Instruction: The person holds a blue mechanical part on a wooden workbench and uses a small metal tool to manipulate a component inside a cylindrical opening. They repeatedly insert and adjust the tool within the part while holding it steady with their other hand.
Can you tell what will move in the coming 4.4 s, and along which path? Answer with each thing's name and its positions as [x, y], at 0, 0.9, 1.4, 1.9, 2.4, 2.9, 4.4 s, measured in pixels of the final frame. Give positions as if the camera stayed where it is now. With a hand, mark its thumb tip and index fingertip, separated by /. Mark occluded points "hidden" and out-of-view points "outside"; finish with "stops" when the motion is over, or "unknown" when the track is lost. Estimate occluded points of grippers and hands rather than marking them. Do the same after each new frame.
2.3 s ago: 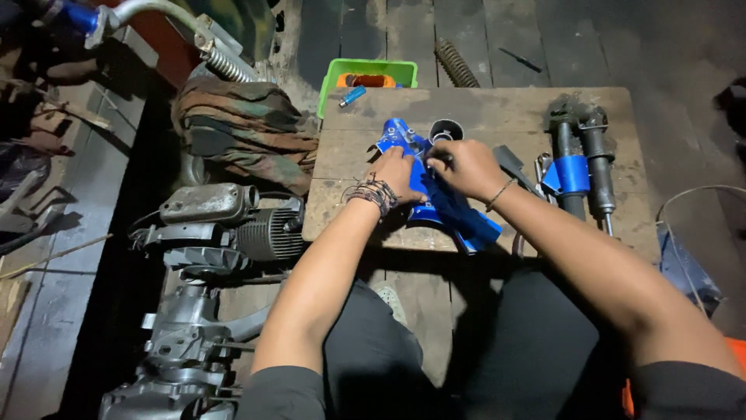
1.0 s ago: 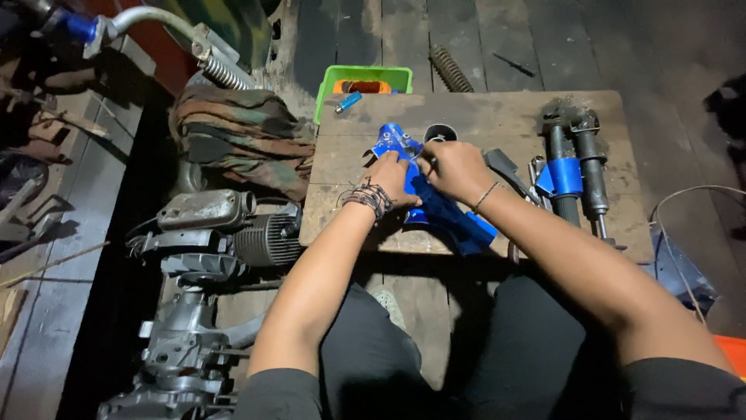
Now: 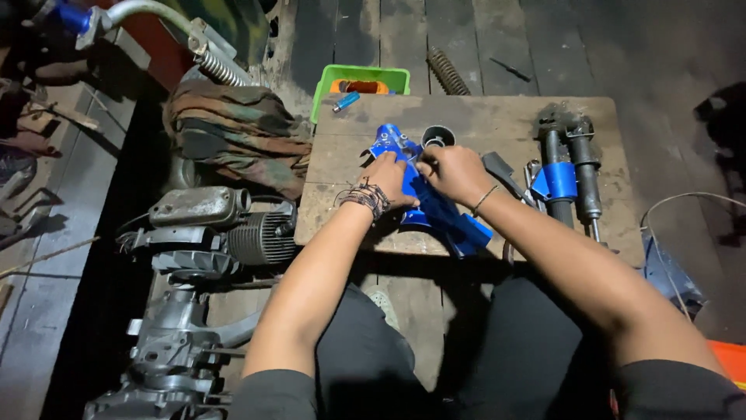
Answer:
right hand: [426, 168]/[428, 161] [431, 163]/[433, 159] [425, 169]/[431, 169] [425, 170]/[432, 170] [431, 166]/[430, 164] [435, 150]/[436, 150] [427, 165]/[427, 162]

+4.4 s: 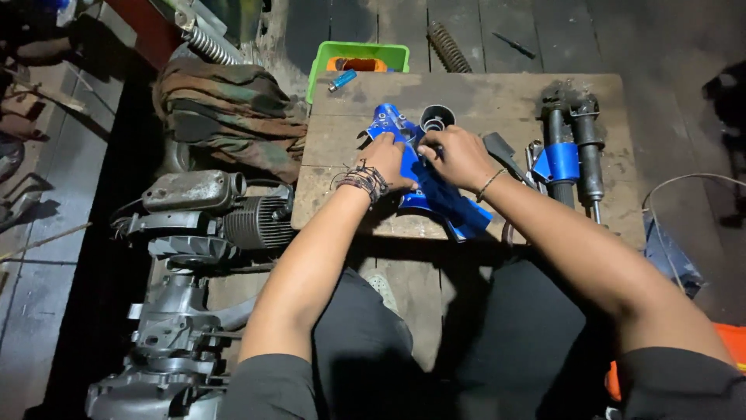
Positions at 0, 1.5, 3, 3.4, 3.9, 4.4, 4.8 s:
flat metal file: [425, 146] [431, 143] [457, 122] [449, 134] [446, 138] [450, 139] [464, 140]
right hand: [426, 151]/[426, 147] [431, 147]/[430, 143] [459, 115]/[455, 122] [451, 141]/[452, 138] [449, 147]/[448, 143] [449, 143]/[453, 150] [468, 131]/[469, 131]

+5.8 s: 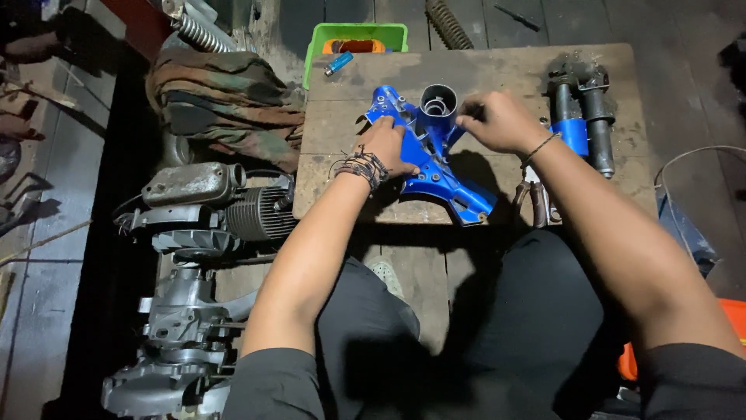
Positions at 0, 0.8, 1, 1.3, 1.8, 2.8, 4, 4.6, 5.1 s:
flat metal file: [462, 125] [453, 132] [460, 130] [455, 133] [450, 137] [472, 147] [469, 176] stops
left hand: [415, 171]/[397, 131] [415, 170]/[396, 130] [416, 171]/[397, 130] [416, 171]/[398, 130] [416, 170]/[397, 128] [421, 175]/[415, 133] [417, 177]/[412, 141] stops
right hand: [462, 119]/[464, 122] [453, 132]/[457, 133] [460, 120]/[465, 123] [456, 124]/[457, 127] [448, 139]/[450, 134] [470, 140]/[469, 142] [468, 169]/[469, 170] [461, 175]/[463, 173] [460, 172]/[461, 174]

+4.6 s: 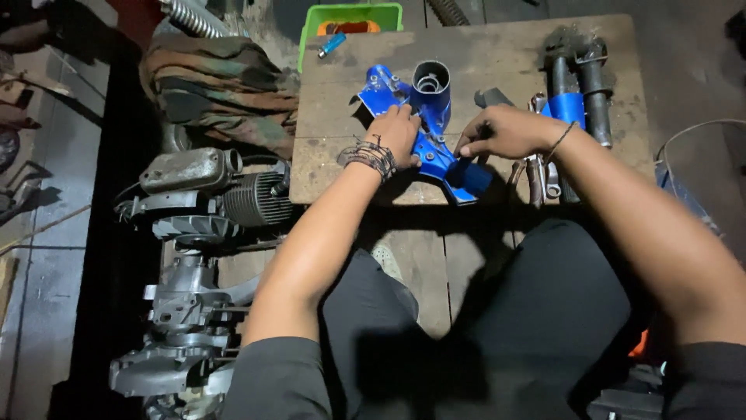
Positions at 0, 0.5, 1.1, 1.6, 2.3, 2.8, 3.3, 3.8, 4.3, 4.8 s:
flat metal file: [466, 154] [464, 156] [461, 156] [459, 156] [466, 110] [469, 105] [473, 99] [477, 98] [494, 67] [458, 87]
left hand: [416, 161]/[409, 124] [414, 164]/[407, 127] [411, 162]/[405, 128] [411, 163]/[404, 129] [391, 113]/[358, 110] [402, 109]/[359, 107] [390, 114]/[366, 100] [378, 101]/[364, 86] [380, 97]/[377, 72] [395, 104]/[387, 81]
right hand: [461, 158]/[462, 156] [460, 154]/[461, 157] [456, 155]/[457, 158] [453, 156]/[460, 160] [468, 106]/[469, 113] [471, 100]/[472, 106] [477, 92]/[481, 98] [484, 90]/[484, 91] [510, 62]/[503, 54] [471, 89]/[468, 83]

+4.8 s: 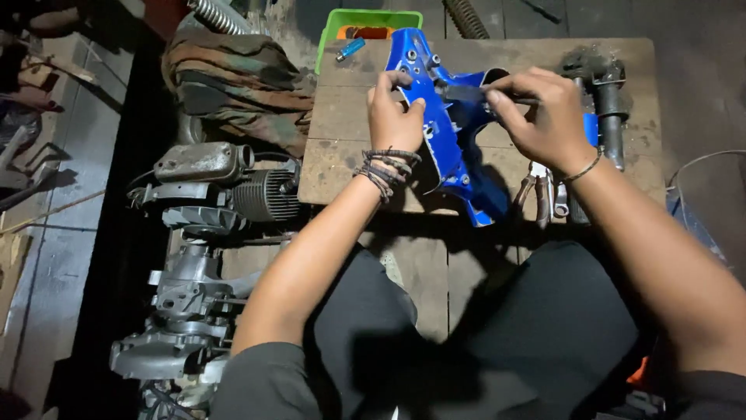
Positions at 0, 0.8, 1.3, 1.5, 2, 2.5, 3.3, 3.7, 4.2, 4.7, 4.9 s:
flat metal file: [480, 94] [465, 102] [469, 106] [457, 101] [453, 107] [447, 101] [450, 105] [454, 108] [457, 111] [446, 100] [456, 107]
right hand: [493, 97]/[491, 90] [477, 102]/[477, 101] [477, 108]/[477, 107] [472, 121]/[469, 113] [472, 135]/[465, 123] [468, 132]/[460, 121] [472, 133]/[458, 121] [462, 134]/[463, 122] [464, 133]/[467, 125] [468, 133]/[461, 122] [463, 135]/[467, 126]

